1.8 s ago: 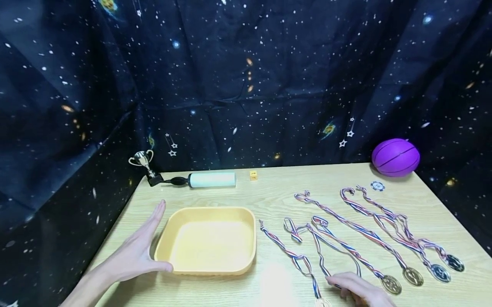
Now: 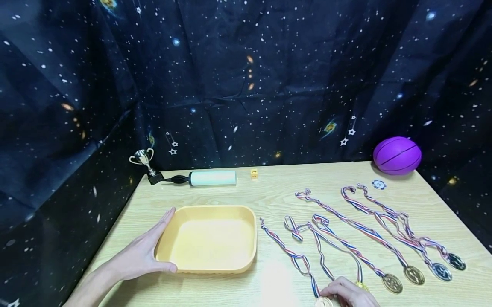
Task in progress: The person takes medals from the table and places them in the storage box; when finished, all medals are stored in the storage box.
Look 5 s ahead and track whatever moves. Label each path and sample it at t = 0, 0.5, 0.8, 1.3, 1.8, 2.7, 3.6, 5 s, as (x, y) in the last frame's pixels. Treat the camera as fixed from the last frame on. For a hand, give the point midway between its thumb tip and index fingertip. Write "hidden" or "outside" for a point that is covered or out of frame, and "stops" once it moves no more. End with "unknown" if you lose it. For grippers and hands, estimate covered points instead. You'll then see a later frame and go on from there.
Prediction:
bronze medal with striped ribbon: (324, 303) (329, 275) (329, 233) (305, 180) (256, 145) (197, 178) (196, 234) (182, 248)
right hand: (316, 298) (321, 272) (321, 232) (299, 182) (250, 148) (193, 182) (197, 228) (182, 246)

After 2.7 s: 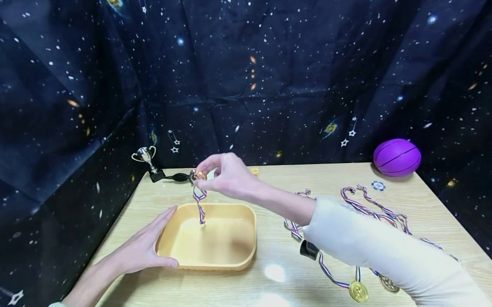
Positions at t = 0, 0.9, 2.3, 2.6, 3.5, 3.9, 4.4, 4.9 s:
bronze medal with striped ribbon: (200, 176) (197, 232) (183, 245) (182, 251) stops
right hand: (195, 179) (198, 225) (183, 243) (182, 247) (187, 206) (234, 180) (297, 197) (334, 237)

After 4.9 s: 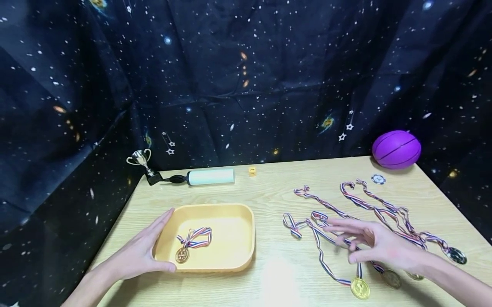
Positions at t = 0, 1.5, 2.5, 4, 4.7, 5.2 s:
gold medal with striped ribbon: (360, 288) (360, 288) (358, 286) (348, 255) (333, 189) (301, 144)
right hand: (333, 234) (348, 279) (346, 282) (341, 255) (326, 190) (294, 147)

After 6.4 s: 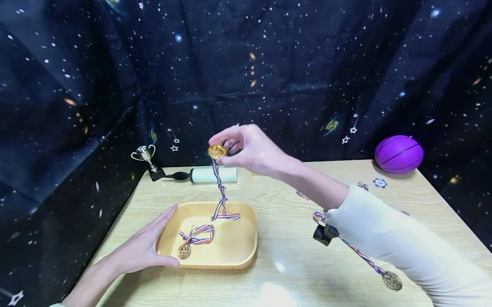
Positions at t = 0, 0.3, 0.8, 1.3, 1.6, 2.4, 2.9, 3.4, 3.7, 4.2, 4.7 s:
gold medal with striped ribbon: (217, 152) (209, 176) (200, 212) (198, 231) (199, 238) (196, 248) stops
right hand: (213, 155) (205, 178) (197, 210) (195, 230) (195, 236) (193, 245) (194, 241) (209, 201) (234, 175) (300, 173) (357, 202)

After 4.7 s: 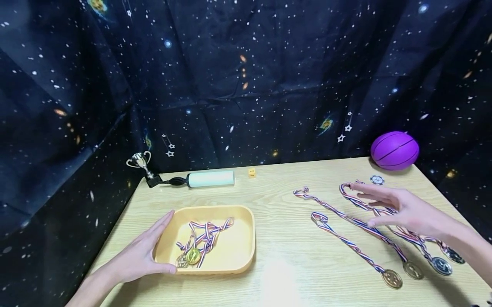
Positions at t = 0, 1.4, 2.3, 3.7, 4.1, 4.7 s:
bronze medal with striped ribbon: (392, 279) (392, 279) (392, 277) (380, 219) (349, 190) (278, 163)
right hand: (352, 201) (378, 274) (382, 274) (370, 220) (339, 192) (271, 165)

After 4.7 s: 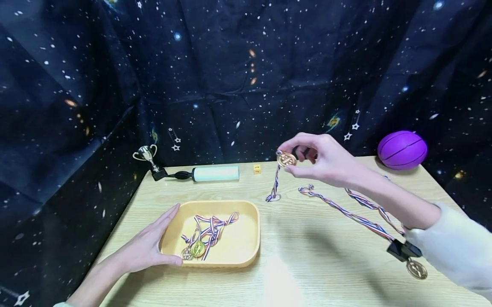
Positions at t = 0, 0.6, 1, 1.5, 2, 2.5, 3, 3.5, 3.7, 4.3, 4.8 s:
bronze medal with striped ribbon: (287, 159) (238, 178) (219, 189) (213, 173) (218, 186) (211, 214) (209, 241) (211, 250) stops
right hand: (279, 161) (232, 180) (215, 190) (208, 175) (212, 187) (205, 214) (204, 242) (199, 233) (200, 214) (230, 178) (287, 152)

